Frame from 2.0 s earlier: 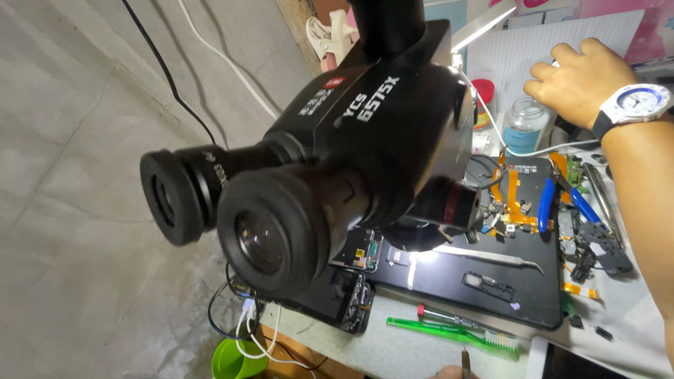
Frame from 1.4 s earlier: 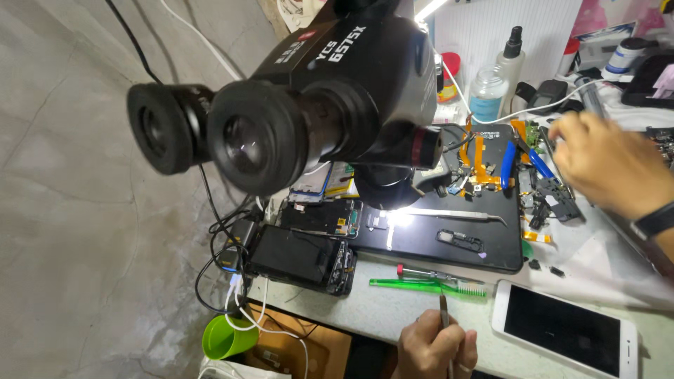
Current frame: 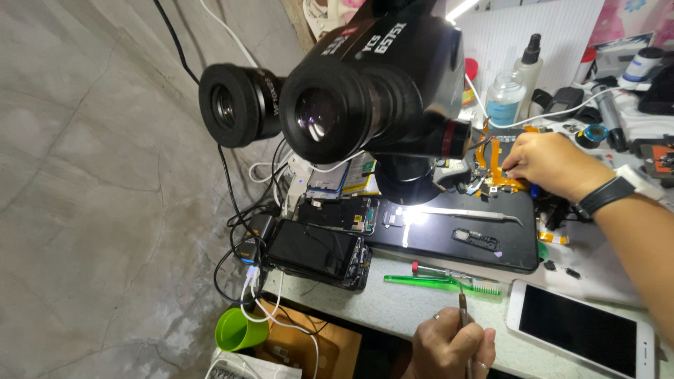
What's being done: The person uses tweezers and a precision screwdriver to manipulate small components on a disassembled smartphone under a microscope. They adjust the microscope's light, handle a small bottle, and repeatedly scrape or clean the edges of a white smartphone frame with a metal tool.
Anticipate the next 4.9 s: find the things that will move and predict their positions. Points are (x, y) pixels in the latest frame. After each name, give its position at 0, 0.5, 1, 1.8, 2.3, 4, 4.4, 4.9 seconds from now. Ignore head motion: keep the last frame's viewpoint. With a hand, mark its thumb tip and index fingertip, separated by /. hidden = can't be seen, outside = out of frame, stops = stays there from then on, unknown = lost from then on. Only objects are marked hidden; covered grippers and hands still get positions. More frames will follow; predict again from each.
L-shaped orange flex cable: (499, 179) (499, 179) (499, 179) (499, 179) (499, 179) (499, 179) (493, 171) (497, 160)
right hand: (512, 174)/(506, 167) (529, 60)/(531, 57) (507, 72)/(505, 61) (506, 193)/(500, 182) (493, 201)/(490, 193) (501, 85)/(501, 81) (500, 180)/(492, 172) (509, 160)/(499, 155)

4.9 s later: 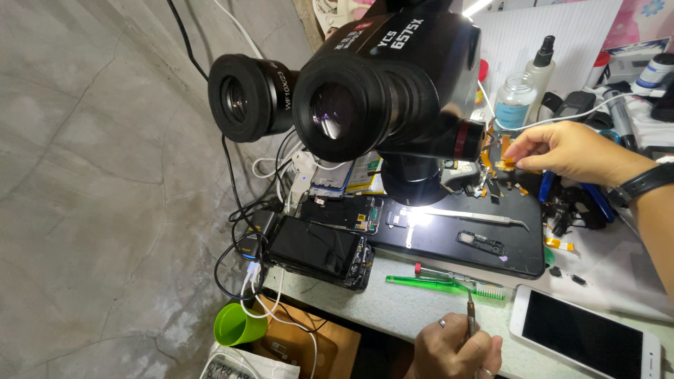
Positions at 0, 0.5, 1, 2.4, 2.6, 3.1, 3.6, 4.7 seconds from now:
L-shaped orange flex cable: (505, 163) (505, 164) (505, 164) (505, 164) hidden hidden hidden (479, 184)
right hand: (518, 164)/(508, 159) (509, 191)/(504, 183) (524, 186)/(519, 179) (504, 98)/(505, 93) (485, 175)/(487, 161) (493, 162)/(490, 158) (488, 171)/(485, 161) (486, 189)/(482, 182)

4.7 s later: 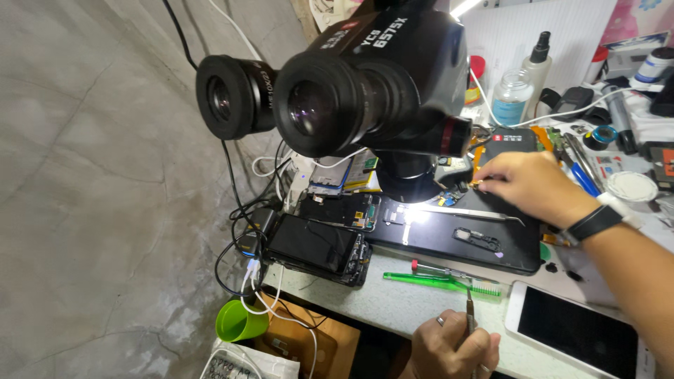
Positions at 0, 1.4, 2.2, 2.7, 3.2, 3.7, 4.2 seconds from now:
white smartphone: (577, 327) (551, 322) (560, 325) (563, 309) (557, 305) (563, 306) (559, 312)
slim metal craft knife: (471, 320) (443, 346) (471, 306) (476, 306) (464, 299) (470, 297) (509, 336)
left hand: (494, 332)/(477, 341) (484, 324)/(482, 295) (514, 313)/(516, 293) (516, 312)/(518, 298) (502, 303)/(508, 292) (506, 299)/(517, 285) (541, 309)/(553, 303)
right hand: (484, 183)/(481, 177) (584, 377)/(583, 305) (627, 346)/(614, 290) (623, 333)/(614, 294) (613, 328)/(605, 295) (617, 326)/(611, 290) (606, 327)/(602, 296)

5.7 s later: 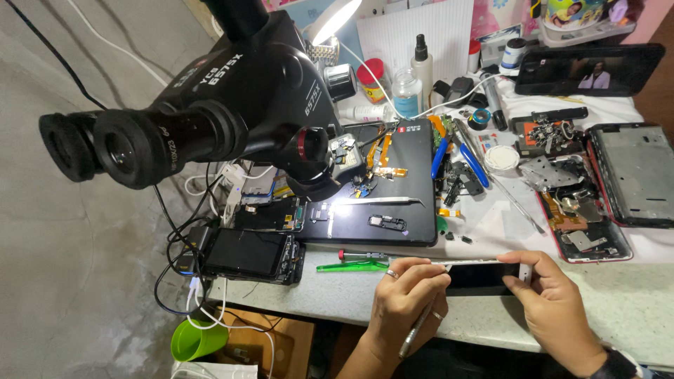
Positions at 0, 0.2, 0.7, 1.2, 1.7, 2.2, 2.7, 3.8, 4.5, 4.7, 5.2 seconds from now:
slim metal craft knife: (421, 318) (426, 324) (433, 334) (439, 336) (432, 324) (423, 296) (435, 350) (417, 272) (426, 336) (427, 350) (422, 350)
left hand: (443, 286)/(445, 278) (444, 289)/(450, 279) (452, 294)/(458, 279) (458, 298)/(466, 282) (457, 294)/(462, 282) (451, 285)/(454, 279) (454, 304)/(454, 297) (449, 289)/(447, 274) (453, 302)/(451, 295) (448, 303)/(444, 302) (446, 306)/(448, 301)
right hand: (505, 281)/(502, 260) (507, 281)/(505, 261) (507, 279)/(510, 261) (496, 271)/(506, 264) (494, 271)/(508, 267) (492, 274)/(505, 269) stops

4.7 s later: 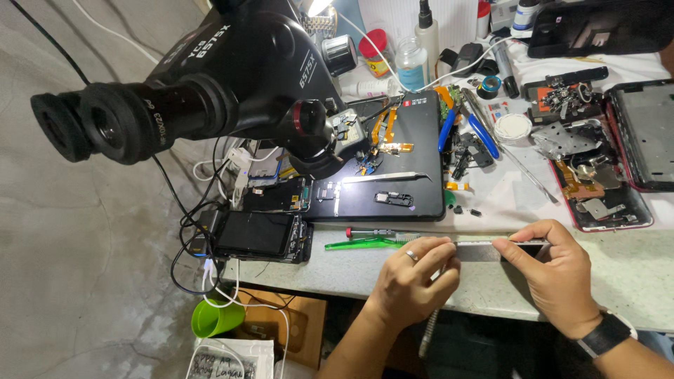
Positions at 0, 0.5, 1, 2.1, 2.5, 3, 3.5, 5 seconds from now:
slim metal craft knife: (434, 316) (429, 316) (434, 317) (424, 235) (426, 230) (440, 317) (435, 249) (427, 310)
left hand: (455, 271)/(451, 269) (453, 273)/(455, 268) (458, 271)/(460, 267) (455, 253)/(454, 240) (458, 252)/(453, 240) (461, 267)/(453, 276) (460, 257)/(453, 247) (449, 265)/(451, 259)

